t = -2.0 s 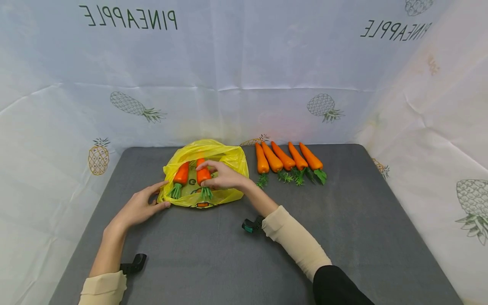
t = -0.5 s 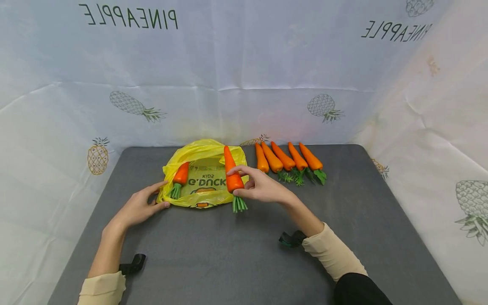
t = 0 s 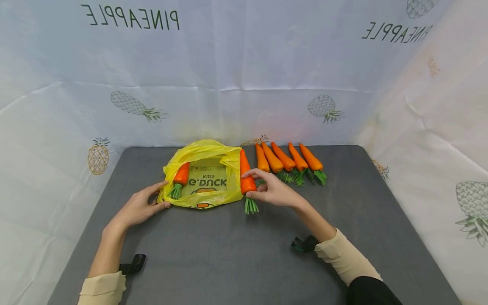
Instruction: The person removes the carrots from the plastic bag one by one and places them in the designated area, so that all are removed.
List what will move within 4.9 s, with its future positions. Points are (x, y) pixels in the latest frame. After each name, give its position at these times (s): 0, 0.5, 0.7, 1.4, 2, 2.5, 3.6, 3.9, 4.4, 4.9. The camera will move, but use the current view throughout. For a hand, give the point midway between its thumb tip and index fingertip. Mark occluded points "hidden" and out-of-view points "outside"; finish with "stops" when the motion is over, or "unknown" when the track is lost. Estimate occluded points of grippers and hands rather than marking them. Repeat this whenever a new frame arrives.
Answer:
orange toy carrot with green stalks: (247, 180) (257, 188) (258, 191) (260, 195) (258, 197) stops
right hand: (243, 188) (253, 195) (254, 197) (255, 202) (254, 203) (258, 197) (242, 171) (230, 168) (211, 169) (198, 170)

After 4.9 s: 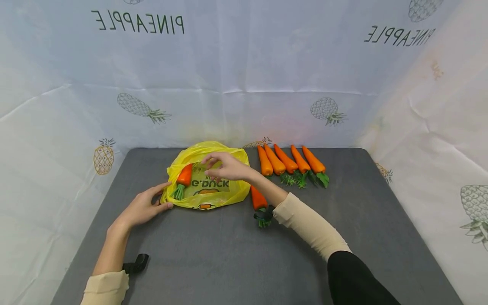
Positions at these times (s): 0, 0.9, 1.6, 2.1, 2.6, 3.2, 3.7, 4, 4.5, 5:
orange toy carrot with green stalks: (185, 177) (185, 177) (185, 177) (186, 178) (185, 177) (192, 178) (202, 175) (204, 170) (206, 176) (216, 182)
right hand: (201, 170) (180, 183) (183, 181) (182, 183) (180, 182) (184, 182) (191, 180) (194, 173) (198, 180) (209, 188)

